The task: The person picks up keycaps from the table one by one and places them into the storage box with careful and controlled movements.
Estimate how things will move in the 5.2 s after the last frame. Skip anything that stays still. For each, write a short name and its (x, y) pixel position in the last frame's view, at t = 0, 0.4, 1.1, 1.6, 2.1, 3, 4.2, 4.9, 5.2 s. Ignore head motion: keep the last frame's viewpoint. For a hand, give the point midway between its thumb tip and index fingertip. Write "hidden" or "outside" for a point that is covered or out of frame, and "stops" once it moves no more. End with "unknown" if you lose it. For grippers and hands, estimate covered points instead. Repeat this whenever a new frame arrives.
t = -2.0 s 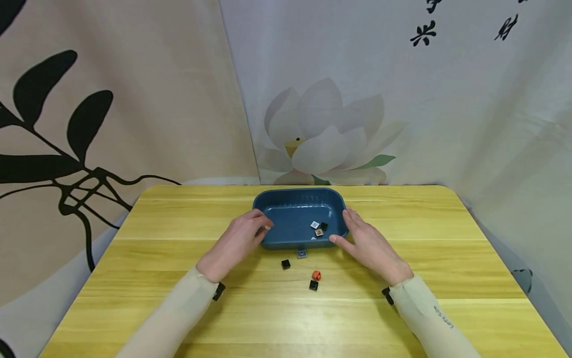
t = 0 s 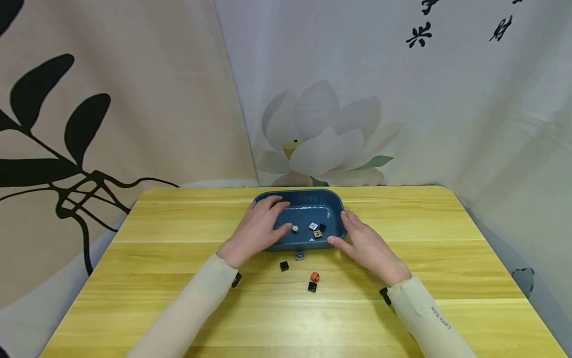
white keycap: hidden hidden hidden hidden (212, 267) hidden (281, 218) hidden hidden
left hand: (285, 215) (267, 220) (238, 241) (223, 255) (214, 265) (228, 253) (281, 219) (281, 224) (281, 225)

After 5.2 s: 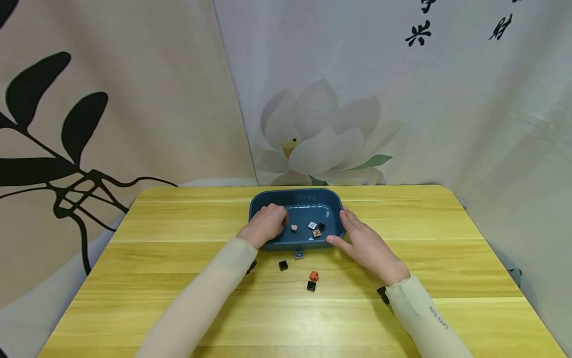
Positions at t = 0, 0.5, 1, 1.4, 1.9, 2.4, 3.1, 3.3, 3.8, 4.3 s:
left hand: (280, 224) (283, 221) (290, 219) (290, 232) (296, 256) (298, 279) (291, 278) (285, 277) (277, 277) (273, 276)

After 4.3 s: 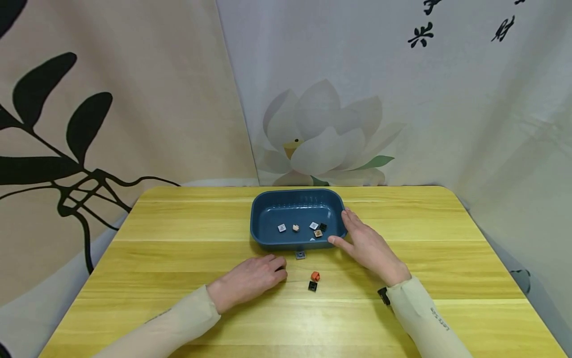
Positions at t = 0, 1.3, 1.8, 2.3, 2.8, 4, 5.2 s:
black keycap: (281, 267) hidden hidden hidden hidden (289, 220) (289, 220)
left hand: (275, 276) (281, 223) (284, 216) (288, 219) (291, 212) (317, 267) (310, 295)

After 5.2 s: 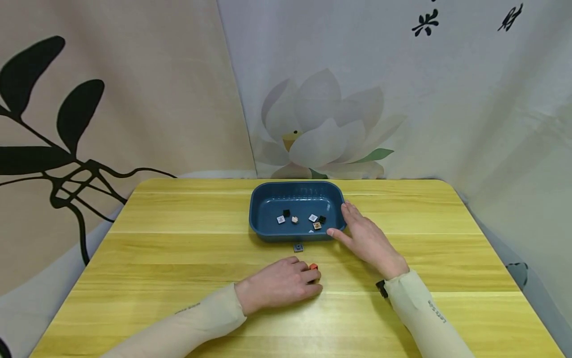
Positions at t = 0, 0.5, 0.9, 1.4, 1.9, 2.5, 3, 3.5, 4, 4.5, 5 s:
black keycap: hidden (307, 279) (302, 277) (294, 265) (285, 249) hidden hidden hidden hidden hidden hidden
left hand: (308, 287) (298, 286) (292, 282) (288, 273) (282, 256) (275, 238) (276, 221) (276, 211) (279, 205) (278, 204) (282, 201)

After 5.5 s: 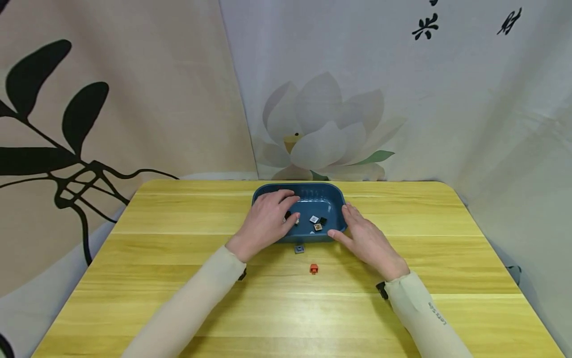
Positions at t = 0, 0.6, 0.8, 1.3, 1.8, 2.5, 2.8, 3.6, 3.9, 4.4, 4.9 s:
left hand: (293, 208) (307, 231) (310, 239) (319, 266) (322, 277) (323, 280) (319, 278) (308, 276) (305, 276) (303, 276) (298, 263)

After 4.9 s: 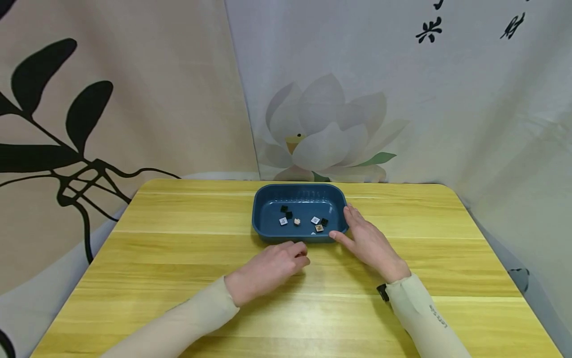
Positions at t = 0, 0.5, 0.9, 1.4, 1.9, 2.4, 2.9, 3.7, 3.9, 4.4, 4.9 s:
left hand: (299, 264) (287, 243) (279, 230) (276, 215) (278, 209) (280, 210) (280, 206) (283, 216) (291, 225) (305, 248) (306, 262)

